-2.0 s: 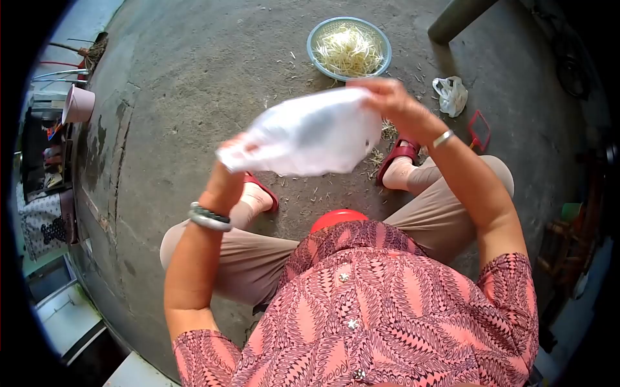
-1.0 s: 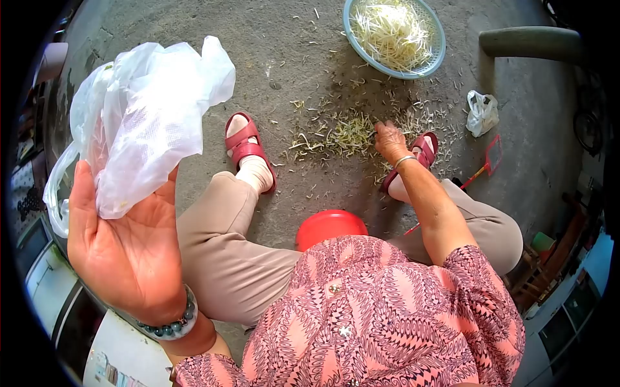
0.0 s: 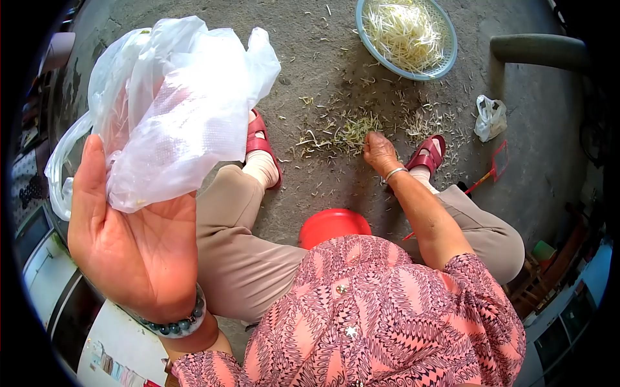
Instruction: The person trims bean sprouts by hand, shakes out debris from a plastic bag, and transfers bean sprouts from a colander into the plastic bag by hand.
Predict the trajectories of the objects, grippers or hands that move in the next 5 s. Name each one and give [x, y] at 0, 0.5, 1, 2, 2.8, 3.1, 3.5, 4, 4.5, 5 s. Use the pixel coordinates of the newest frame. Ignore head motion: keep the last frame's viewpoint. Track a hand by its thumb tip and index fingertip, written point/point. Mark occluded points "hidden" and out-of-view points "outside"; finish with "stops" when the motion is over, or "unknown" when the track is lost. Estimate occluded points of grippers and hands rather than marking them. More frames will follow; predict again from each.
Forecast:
white plastic bag: [174, 111] [170, 116] [147, 131] hidden [147, 144] [148, 147] [156, 134] [161, 132] [178, 121] [348, 230]
left hand: [88, 154]/[124, 103] [81, 151]/[124, 93] [72, 172]/[108, 108] unknown
right hand: [366, 145]/[367, 141] [369, 155]/[371, 159] [409, 53]/[405, 56] [312, 136]/[311, 130] [317, 137]/[315, 131] [322, 135]/[319, 129] [314, 140]/[314, 135] [333, 146]/[335, 145] [351, 143]/[349, 143] [397, 159]/[391, 145]

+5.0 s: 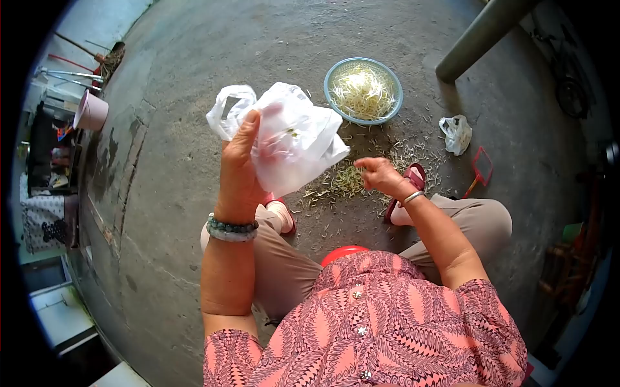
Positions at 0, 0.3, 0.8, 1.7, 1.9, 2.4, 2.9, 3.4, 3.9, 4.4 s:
white plastic bag: [289, 134] [301, 145] [309, 126] [324, 155] [334, 154] [344, 153] [346, 147] [341, 145] [382, 146] [377, 143]
left hand: [256, 114]/[272, 104] [288, 138]/[276, 103] [327, 141]/[311, 98] [218, 142]/[251, 117] [255, 148]/[273, 115] [281, 146]/[277, 137] [268, 136]/[290, 131] [303, 156]/[322, 149] [336, 155]/[329, 137] [344, 135]/[343, 135]
right hand: [365, 172]/[358, 166] [386, 161]/[381, 158] [337, 157]/[346, 144] [387, 139]/[363, 124] [437, 124]/[391, 112] [425, 160]/[406, 151] [467, 128]/[453, 120] [370, 112]/[374, 107] [419, 153]/[424, 137] [403, 146]/[410, 142]

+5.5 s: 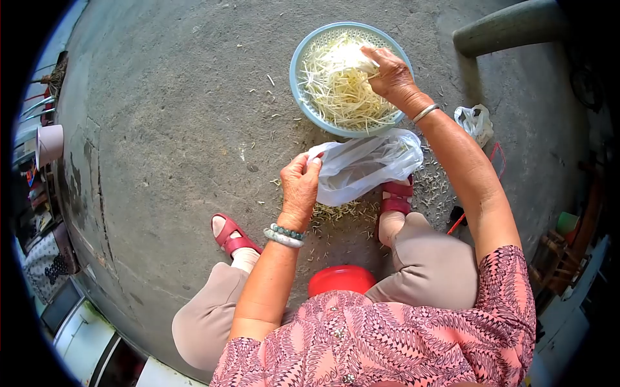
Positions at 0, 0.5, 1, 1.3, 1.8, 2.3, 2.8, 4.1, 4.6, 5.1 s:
white plastic bag: [366, 165] [365, 164] [356, 169] [357, 172] [360, 175] [347, 170] [347, 171] [370, 160] stops
handful of bean sprouts: [353, 62] [367, 60] [381, 108] [341, 169] [344, 167] [343, 164] [343, 164] [368, 160] stops
left hand: [319, 158]/[323, 153] [313, 153]/[319, 147] [304, 150]/[311, 146] [302, 151]/[311, 147] [326, 163]/[333, 160] [304, 164]/[308, 161] [303, 168]/[307, 164] [313, 165]/[317, 162] stops
right hand: [375, 74]/[363, 49] [385, 66]/[383, 40] [391, 123]/[397, 87] [362, 174]/[345, 158] [355, 173]/[332, 155] [372, 178]/[367, 174] [361, 175]/[353, 177] [426, 145]/[422, 136] [339, 102]/[344, 62] [360, 94]/[350, 70]

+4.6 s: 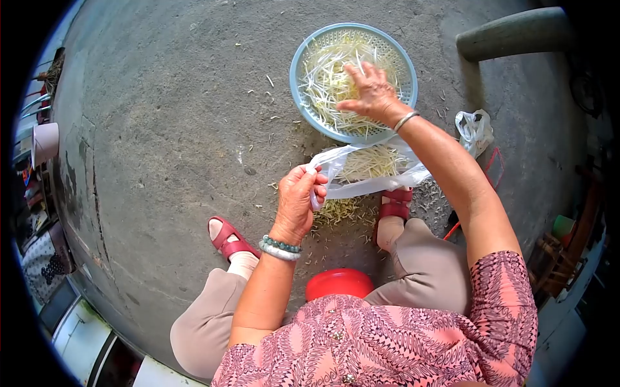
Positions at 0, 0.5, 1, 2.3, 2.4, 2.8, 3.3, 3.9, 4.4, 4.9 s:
handful of bean sprouts: hidden [347, 83] [353, 78] [351, 73] [354, 75] [365, 62] [392, 53] [364, 167] [358, 168] [374, 168]
left hand: [313, 170]/[319, 168] [312, 173]/[318, 171] [305, 167]/[307, 156] [340, 172]/[336, 140] [330, 164]/[314, 132] [327, 167]/[321, 163] [312, 143]/[319, 147] [307, 138]/[316, 134] [315, 141]/[325, 139] [314, 146]/[322, 145]
right hand: [340, 106]/[347, 65] [362, 98]/[352, 73] [376, 89]/[365, 66] [371, 89]/[361, 62] [373, 87]/[364, 61] [379, 76]/[374, 49] [383, 64]/[395, 33] [368, 181]/[361, 159] [378, 177]/[362, 159] [382, 124]/[379, 117]

